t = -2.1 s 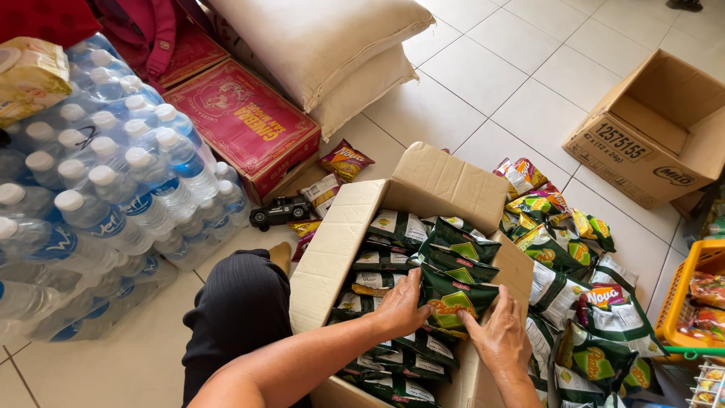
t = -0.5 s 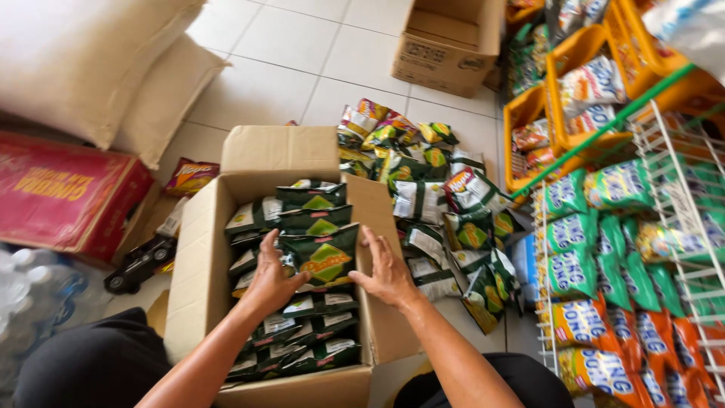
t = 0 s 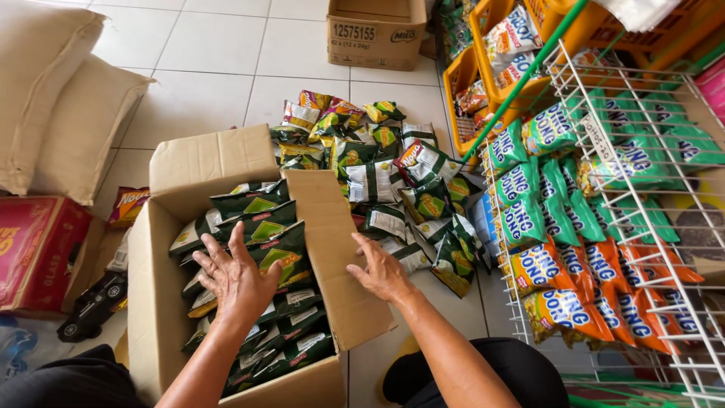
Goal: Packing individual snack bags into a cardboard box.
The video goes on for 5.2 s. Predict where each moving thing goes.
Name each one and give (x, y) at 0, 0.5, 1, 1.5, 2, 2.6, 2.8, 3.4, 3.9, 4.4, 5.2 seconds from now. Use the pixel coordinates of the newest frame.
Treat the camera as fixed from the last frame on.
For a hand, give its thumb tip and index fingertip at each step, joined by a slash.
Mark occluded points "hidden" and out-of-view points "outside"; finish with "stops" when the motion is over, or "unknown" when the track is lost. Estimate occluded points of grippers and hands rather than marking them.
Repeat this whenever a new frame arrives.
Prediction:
green Piattos snack bag: (455, 264) (455, 264) (455, 264) (455, 264) (455, 264) (455, 261) (458, 261) (443, 246) (396, 184) (266, 255) (290, 274)
left hand: (281, 266)/(237, 223) (292, 281)/(250, 240) (293, 278)/(250, 235) (298, 277)/(282, 231) (307, 272)/(290, 223) (439, 266)/(430, 238) (445, 268)/(434, 243) (447, 263)/(437, 249) (401, 218)/(377, 196) (250, 288)/(233, 257) (265, 297)/(250, 274)
right hand: (348, 269)/(354, 232) (384, 279)/(387, 250) (382, 283)/(382, 261) (389, 288)/(387, 264) (406, 289)/(410, 272) (467, 268)/(471, 286) (467, 267)/(472, 286) (452, 253)/(438, 260) (417, 186)/(414, 184) (281, 273)/(290, 246) (296, 271)/(315, 256)

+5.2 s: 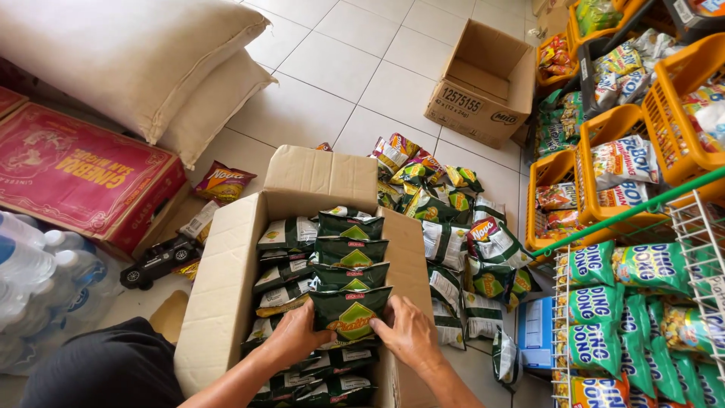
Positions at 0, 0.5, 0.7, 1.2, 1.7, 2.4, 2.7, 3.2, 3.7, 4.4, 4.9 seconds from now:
green Piattos snack bag: (449, 326) (449, 326) (449, 326) (449, 326) (449, 326) (449, 326) (449, 326) (449, 326) (452, 315) (503, 317) (530, 294)
left hand: (334, 336)/(325, 305) (338, 338)/(327, 305) (341, 340)/(330, 306) (340, 334)/(314, 301) (346, 327)/(334, 314) (353, 343)/(322, 330) (475, 328)/(458, 305) (465, 325)/(454, 312) (441, 329)/(421, 307) (477, 322)/(466, 312) (505, 305)/(486, 307)
right hand: (373, 322)/(393, 313) (372, 321)/(393, 294) (374, 322)/(395, 298) (379, 320)/(399, 291) (377, 314)/(397, 292) (440, 301)/(437, 299) (487, 329)/(488, 332) (471, 334)/(470, 339) (472, 330)/(469, 339) (518, 309)/(509, 320) (555, 304)/(564, 301)

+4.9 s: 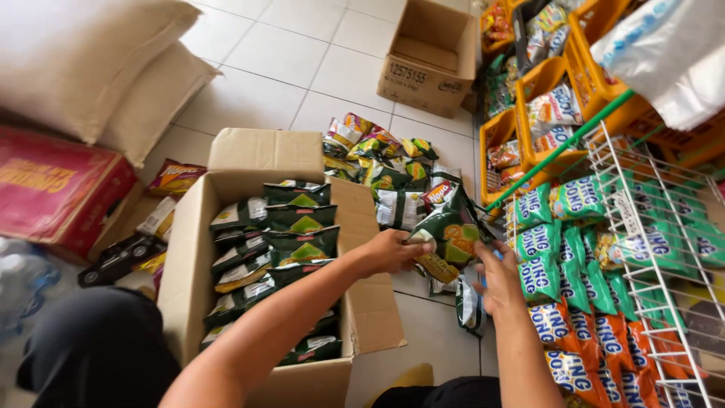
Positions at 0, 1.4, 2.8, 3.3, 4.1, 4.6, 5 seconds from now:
green Piattos snack bag: (451, 236) (288, 297) (289, 303) (294, 304) (302, 297) (308, 292) (308, 292)
green Piattos snack bag: (469, 306) (469, 306) (469, 306) (469, 306) (458, 305) (451, 304) (448, 299)
left hand: (431, 249)/(420, 256) (269, 324)/(263, 307) (278, 319)/(272, 317) (284, 322)/(276, 311) (400, 299)/(405, 272) (444, 306)/(443, 293) (442, 316)/(448, 298)
right hand: (481, 244)/(491, 242) (308, 302)/(322, 285) (318, 294)/(328, 289) (322, 295)/(328, 275) (433, 278)/(439, 283) (470, 298)/(464, 310) (460, 297)/(464, 307)

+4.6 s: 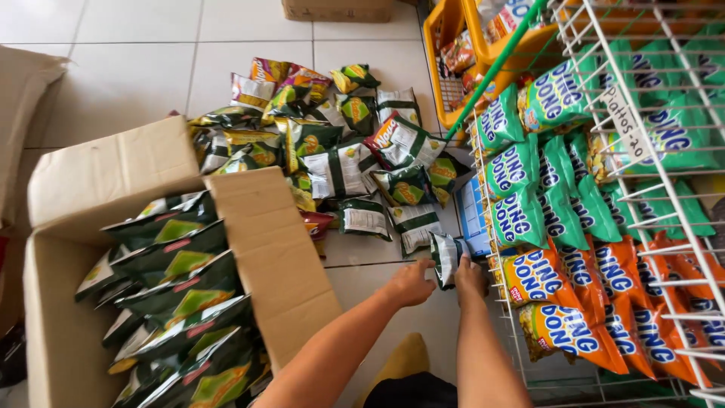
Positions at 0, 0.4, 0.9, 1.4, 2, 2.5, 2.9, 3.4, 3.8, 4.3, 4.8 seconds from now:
green Piattos snack bag: (449, 258) (444, 253) (420, 259) (368, 218) (232, 317) (240, 365) (241, 372) (254, 383) (264, 380) (251, 390) (261, 404)
green Piattos snack bag: (364, 218) (364, 218) (364, 218) (364, 218) (364, 218) (364, 218) (364, 218) (364, 218) (364, 218) (364, 218) (378, 222)
left hand: (433, 283)/(430, 263) (436, 288)/(440, 262) (418, 261)/(425, 251) (326, 210)/(330, 216) (129, 397)/(134, 344) outside/(168, 380) outside/(169, 371) outside/(189, 391) outside/(192, 388) outside/(187, 387) (358, 253)/(352, 223)
right hand: (466, 253)/(463, 265) (455, 252)/(464, 258) (440, 243)/(430, 254) (442, 191)/(434, 213) (240, 328)/(238, 307) (239, 381)/(236, 358) (232, 399)/(247, 372) outside/(240, 373) (257, 399)/(256, 368) (251, 399)/(242, 355) (396, 220)/(400, 224)

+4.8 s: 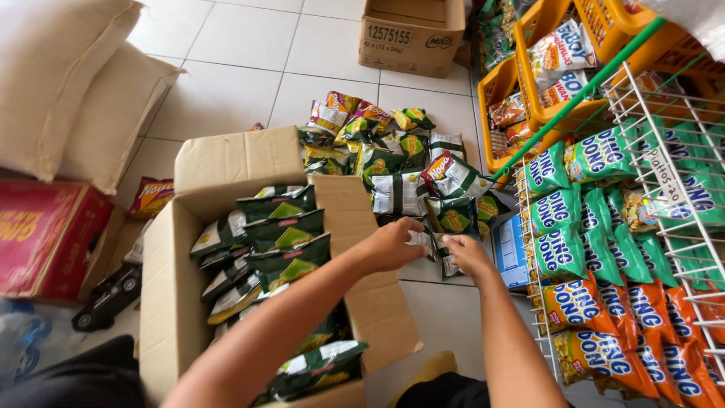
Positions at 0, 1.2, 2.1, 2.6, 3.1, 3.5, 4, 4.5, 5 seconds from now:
green Piattos snack bag: (420, 239) (427, 247) (345, 213) (268, 200) (238, 175) (258, 193) (243, 199) (235, 207) (239, 212)
left hand: (427, 253)/(419, 228) (446, 239)/(439, 230) (289, 279)/(275, 226) (196, 255)/(174, 226) (170, 223)/(145, 211) (191, 230)/(179, 216) (184, 233)/(154, 195) (198, 237)/(172, 201) (206, 238)/(184, 206)
right hand: (444, 238)/(444, 242) (440, 259)/(452, 247) (343, 254)/(341, 241) (255, 236)/(268, 216) (222, 191)/(232, 172) (255, 197)/(272, 200) (240, 208)/(259, 199) (220, 224)/(217, 195) (229, 226)/(225, 203)

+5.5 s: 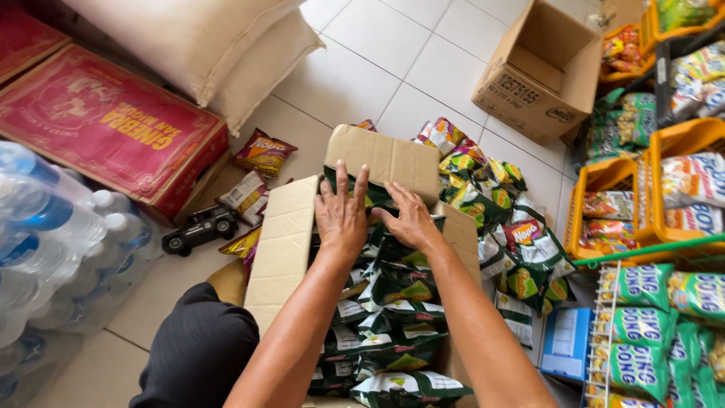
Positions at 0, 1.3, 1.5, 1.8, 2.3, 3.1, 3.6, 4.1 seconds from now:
green Piattos snack bag: (493, 256) (493, 256) (506, 264) (488, 254) (475, 254) (518, 223) (455, 233) (427, 248)
left hand: (371, 214)/(363, 166) (552, 285)/(525, 256) (540, 254)/(514, 232) (509, 233)/(485, 218) (491, 229)/(465, 220) (534, 222)/(530, 202) (449, 242)/(449, 225) (396, 264)/(409, 256)
right hand: (375, 212)/(388, 182) (539, 303)/(532, 302) (540, 275)/(530, 277) (528, 269)/(510, 271) (523, 252)/(502, 250) (576, 249)/(544, 229) (521, 235)/(489, 238) (459, 254)/(453, 235)

